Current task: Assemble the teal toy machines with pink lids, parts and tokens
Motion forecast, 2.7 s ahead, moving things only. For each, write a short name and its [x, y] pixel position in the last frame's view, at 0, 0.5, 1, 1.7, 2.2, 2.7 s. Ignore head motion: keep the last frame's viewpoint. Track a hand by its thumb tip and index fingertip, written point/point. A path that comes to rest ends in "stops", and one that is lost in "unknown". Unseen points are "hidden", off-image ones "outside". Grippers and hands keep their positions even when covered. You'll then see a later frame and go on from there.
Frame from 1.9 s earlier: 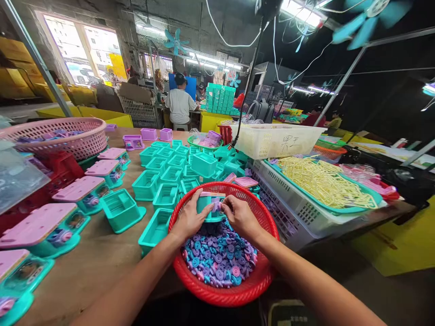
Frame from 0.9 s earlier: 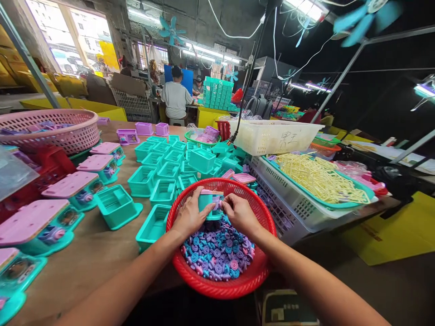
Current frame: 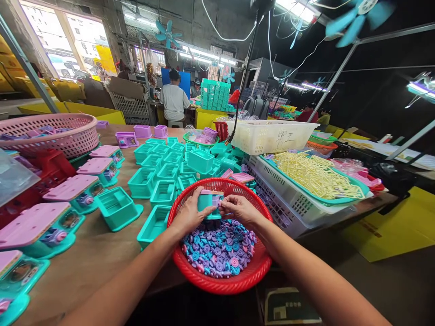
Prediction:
teal toy machine with pink lid: [210, 204] [210, 203] [210, 204] [212, 206] [207, 202] [175, 188]
left hand: [213, 206]/[202, 187] [213, 205]/[203, 187] [213, 207]/[203, 187] [216, 210]/[205, 190] [220, 210]/[204, 186] [184, 219]/[171, 193]
right hand: [220, 202]/[224, 207] [219, 203]/[223, 206] [220, 205]/[224, 208] [218, 206]/[223, 211] [215, 210]/[219, 217] [178, 200]/[178, 198]

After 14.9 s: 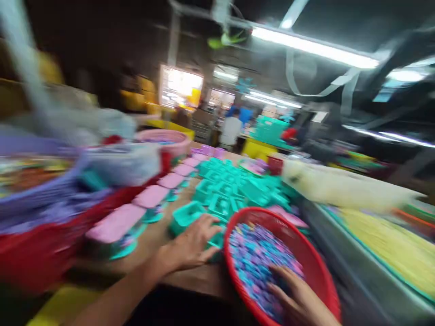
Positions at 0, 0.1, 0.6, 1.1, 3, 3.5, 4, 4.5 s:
white rectangular plastic basket: [347, 187] [347, 187] [347, 187] [347, 187] [323, 186] [327, 188] stops
bunch of pale yellow plastic part frames: hidden hidden hidden hidden hidden hidden [329, 201] [317, 194]
left hand: [220, 252]/[227, 235] [235, 249]/[245, 235] [329, 253]/[331, 248] [344, 227]/[338, 227] [288, 164]/[288, 163] [295, 180]/[294, 178] [342, 193]/[343, 197] [315, 175]/[330, 189]
right hand: [270, 290]/[264, 272] [267, 287]/[263, 268] [393, 250]/[391, 246] [412, 237]/[409, 242] [344, 180]/[348, 185] [326, 184]/[328, 182] [325, 183]/[328, 182] [359, 157]/[350, 158]

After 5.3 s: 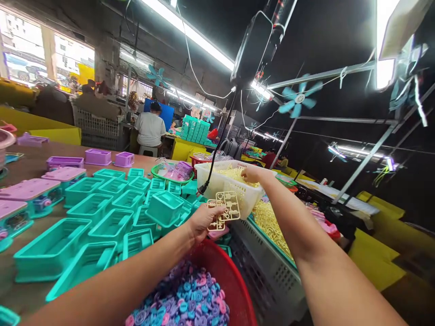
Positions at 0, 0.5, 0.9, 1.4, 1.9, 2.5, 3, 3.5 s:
bunch of pale yellow plastic part frames: [224, 210] [176, 267] outside outside outside outside hidden hidden
left hand: [231, 208]/[232, 205] [187, 268]/[194, 255] [139, 322]/[156, 301] [126, 298]/[149, 309] outside outside unknown

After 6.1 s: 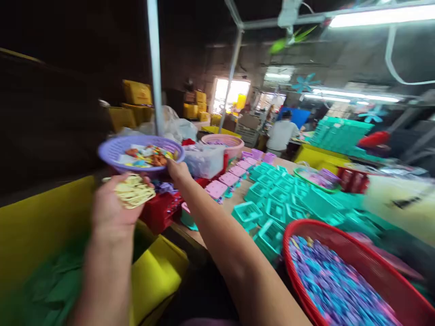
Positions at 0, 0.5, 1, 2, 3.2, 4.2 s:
bunch of pale yellow plastic part frames: hidden [333, 306] [321, 235] [320, 241] [321, 244] [339, 245]
round purple basket of small packets: hidden [332, 222] [350, 266] [358, 271] stops
small clear packet of tokens: hidden hidden hidden hidden [334, 239] [392, 258]

